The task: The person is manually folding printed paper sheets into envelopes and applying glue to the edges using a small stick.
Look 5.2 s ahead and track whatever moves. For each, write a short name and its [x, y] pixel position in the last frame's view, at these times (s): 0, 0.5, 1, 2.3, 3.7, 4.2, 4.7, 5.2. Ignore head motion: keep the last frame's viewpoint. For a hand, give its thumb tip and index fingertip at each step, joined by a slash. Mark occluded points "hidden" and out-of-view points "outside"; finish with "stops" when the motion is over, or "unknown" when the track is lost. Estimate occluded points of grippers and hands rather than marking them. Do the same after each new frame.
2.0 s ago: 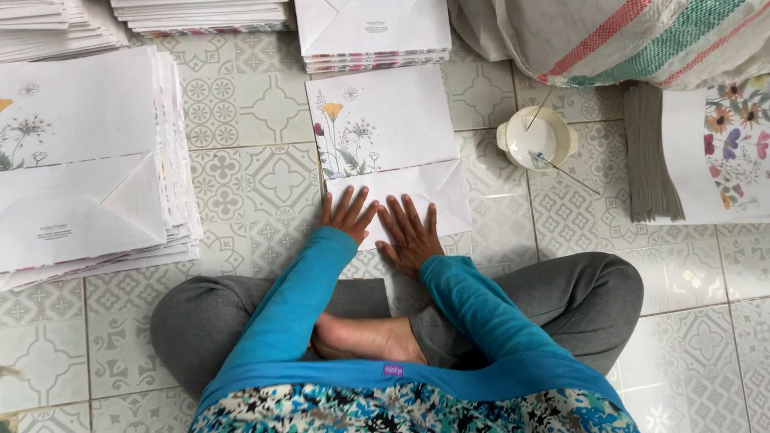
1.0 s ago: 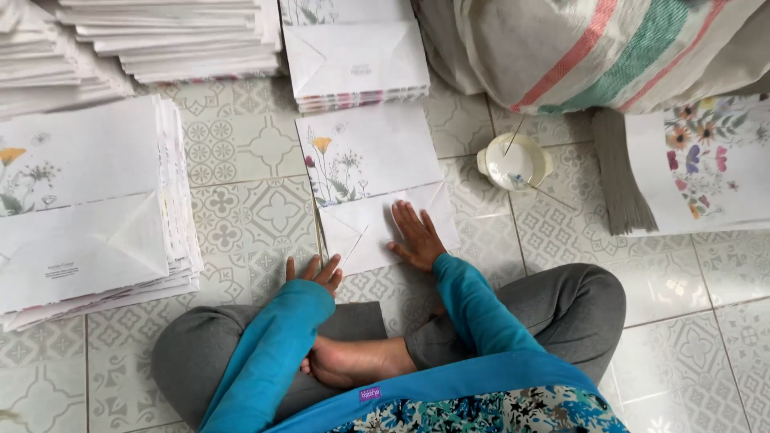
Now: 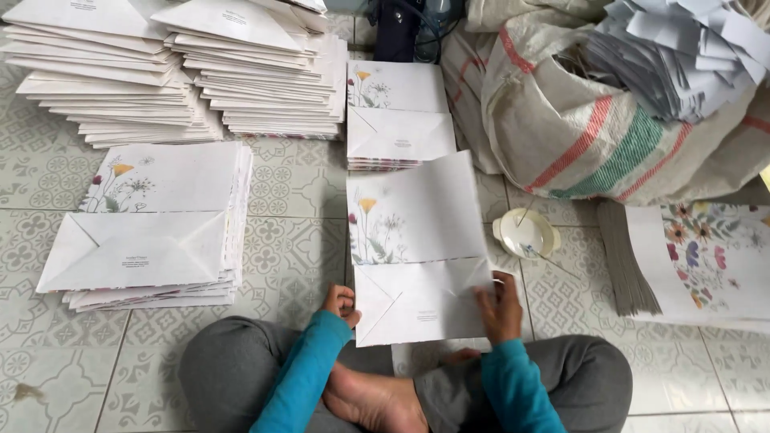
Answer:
white floral paper bag: [419, 253] [418, 86] [407, 119] [405, 107] stops
white floral paper bag: [147, 216] [147, 216] [147, 216] [189, 218] [397, 241] [395, 240] stops
left hand: [357, 312]/[350, 294] [327, 176]/[312, 150] [331, 261]/[324, 244] [338, 294]/[338, 282] [374, 296]/[390, 249] [379, 301]/[389, 250] [402, 246]/[386, 218] [402, 244]/[385, 217]
right hand: [477, 291]/[491, 275] [471, 116]/[484, 97] [395, 175]/[391, 150] [232, 203]/[229, 193] [445, 243]/[438, 219] [422, 252]/[435, 229] [421, 251]/[433, 227] [433, 290]/[427, 247]

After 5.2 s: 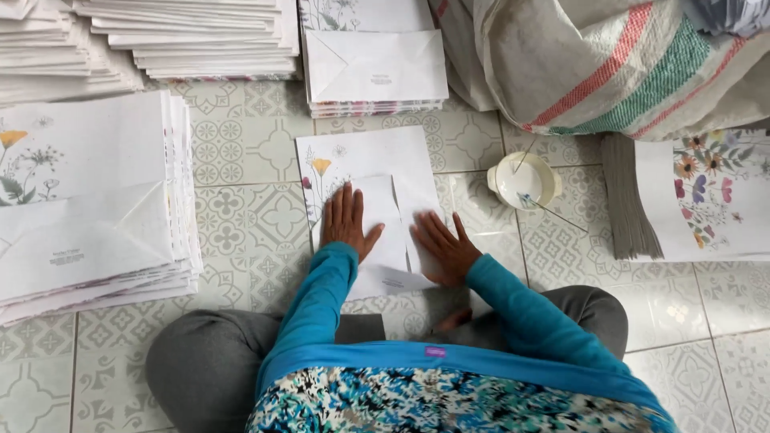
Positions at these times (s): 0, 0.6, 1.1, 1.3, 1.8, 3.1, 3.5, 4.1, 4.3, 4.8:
white floral paper bag: [371, 210] [378, 231] [380, 230] [379, 230] [381, 231] [382, 224] stops
thin glue stick with blue tip: [555, 214] [555, 214] [557, 210] [555, 202] [546, 211] [365, 219] [340, 211] [320, 226] [320, 223] [349, 200]
left hand: [382, 225]/[359, 193] [377, 302]/[365, 239] [381, 299]/[366, 237] [381, 299]/[366, 238] [381, 299]/[368, 236] [384, 270]/[364, 225] [386, 262]/[367, 221] [388, 259]/[370, 223] [388, 253]/[369, 225] [387, 265]/[368, 223]
right hand: [422, 274]/[412, 228] [477, 253]/[470, 229] [567, 208]/[561, 205] [560, 201]/[556, 196] [543, 206]/[541, 201] [385, 223]/[384, 213] [359, 212]/[357, 206] [337, 228]/[330, 225] [342, 223]/[335, 220] [366, 203]/[359, 196]

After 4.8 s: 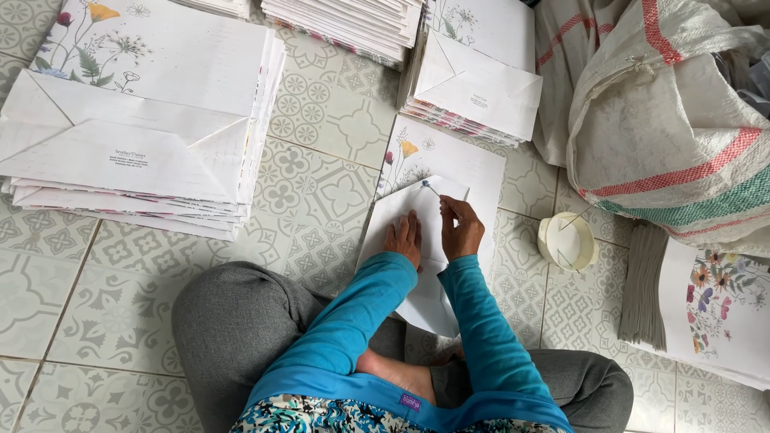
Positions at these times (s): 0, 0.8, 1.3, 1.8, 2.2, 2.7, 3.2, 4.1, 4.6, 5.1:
thin glue stick with blue tip: [443, 198] [421, 215] [509, 220] [494, 203] [503, 227] [498, 205] [514, 242] [594, 260] [596, 266] [596, 277]
left hand: [420, 267]/[418, 221] [419, 267]/[419, 222] [419, 269]/[416, 223] [421, 268]/[418, 223] [421, 269]/[419, 222] [422, 270]/[419, 222] [420, 270]/[418, 222] [418, 269]/[418, 225] [402, 282]/[405, 241] [402, 283]/[407, 240]
right hand: [447, 205]/[443, 196] [430, 223]/[424, 218] [520, 225]/[517, 220] [501, 202]/[497, 202] [513, 228]/[509, 228] [506, 202]/[500, 204] [523, 240]/[518, 242] [611, 264]/[604, 261] [598, 266]/[592, 265] [595, 277]/[589, 274]

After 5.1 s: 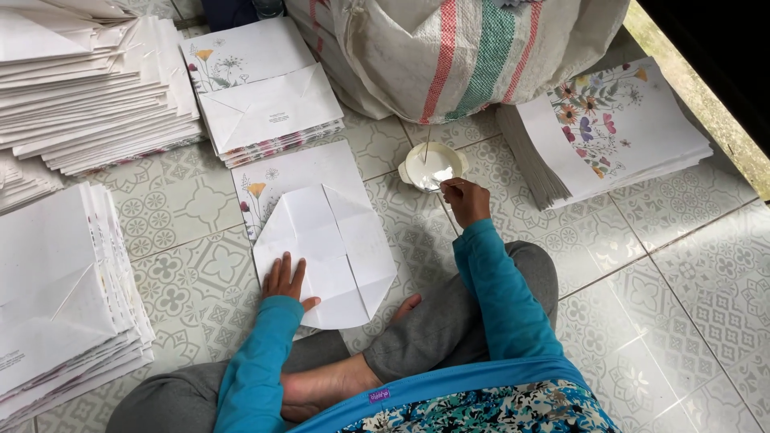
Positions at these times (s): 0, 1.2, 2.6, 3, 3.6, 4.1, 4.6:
thin glue stick with blue tip: [448, 185] [373, 285] [380, 281] [377, 285] [364, 304] [343, 299] [332, 319]
left hand: [320, 298]/[302, 261] [326, 310]/[304, 255] [326, 312]/[305, 256] [326, 311]/[305, 256] [326, 310]/[305, 255] [320, 319]/[302, 264] [317, 315]/[301, 260]
right hand: [446, 186]/[442, 187] [373, 280]/[382, 285] [382, 278]/[386, 282] [377, 282]/[377, 286] [365, 303]/[364, 303] [354, 293]/[350, 292] [340, 315]/[334, 313]

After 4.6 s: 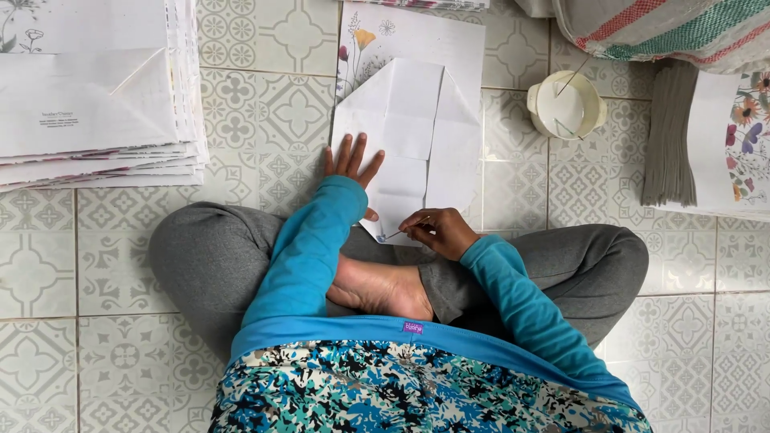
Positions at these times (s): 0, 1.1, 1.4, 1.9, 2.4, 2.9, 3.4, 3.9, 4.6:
thin glue stick with blue tip: [401, 231] [430, 229] [386, 206] [383, 199] [368, 187] [368, 193] [382, 200] [380, 200] [396, 213]
left hand: [376, 216]/[381, 151] [374, 215]/[378, 151] [352, 185]/[366, 146] [352, 184]/[368, 145] [348, 171]/[366, 145] [363, 161]/[367, 137] [340, 157]/[373, 148] [342, 154]/[374, 147] [336, 156]/[372, 148]
right hand: [410, 230]/[404, 225] [435, 224]/[434, 224] [397, 203]/[398, 208] [392, 194]/[392, 200] [371, 182]/[374, 190] [374, 191]/[369, 190] [386, 198]/[383, 198] [385, 197]/[383, 197] [401, 213]/[397, 210]

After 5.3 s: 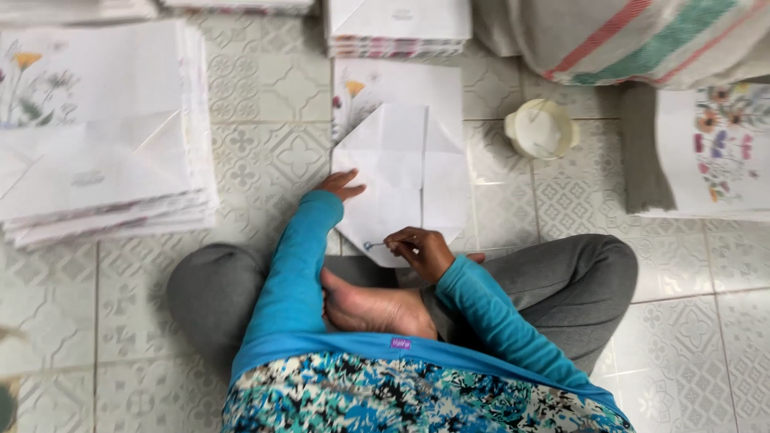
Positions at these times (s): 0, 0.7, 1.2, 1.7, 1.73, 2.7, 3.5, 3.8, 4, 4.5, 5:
white floral paper bag: [399, 161] [392, 165] [398, 166] [401, 164] [400, 163] [394, 159] [399, 147] [397, 150] [393, 144] [395, 146] [390, 163]
thin glue stick with blue tip: [387, 243] [562, 148] [558, 166] stops
left hand: [341, 198]/[360, 174] [351, 201]/[360, 188] [347, 172]/[340, 133] [346, 177]/[361, 161] [346, 178]/[362, 163] [372, 188]/[385, 166] [383, 178]/[384, 170] [367, 206]/[381, 171] [366, 205]/[380, 176] [332, 249]/[349, 216] [340, 218]/[338, 207]
right hand: [394, 243]/[389, 241] [572, 157]/[576, 148] [492, 176]/[505, 138] [467, 183]/[452, 160] [469, 182]/[451, 161] [426, 188]/[422, 158] [416, 270]/[407, 235] [382, 231]/[379, 200] [380, 217]/[378, 187] [405, 194]/[424, 161] [428, 193]/[467, 169]

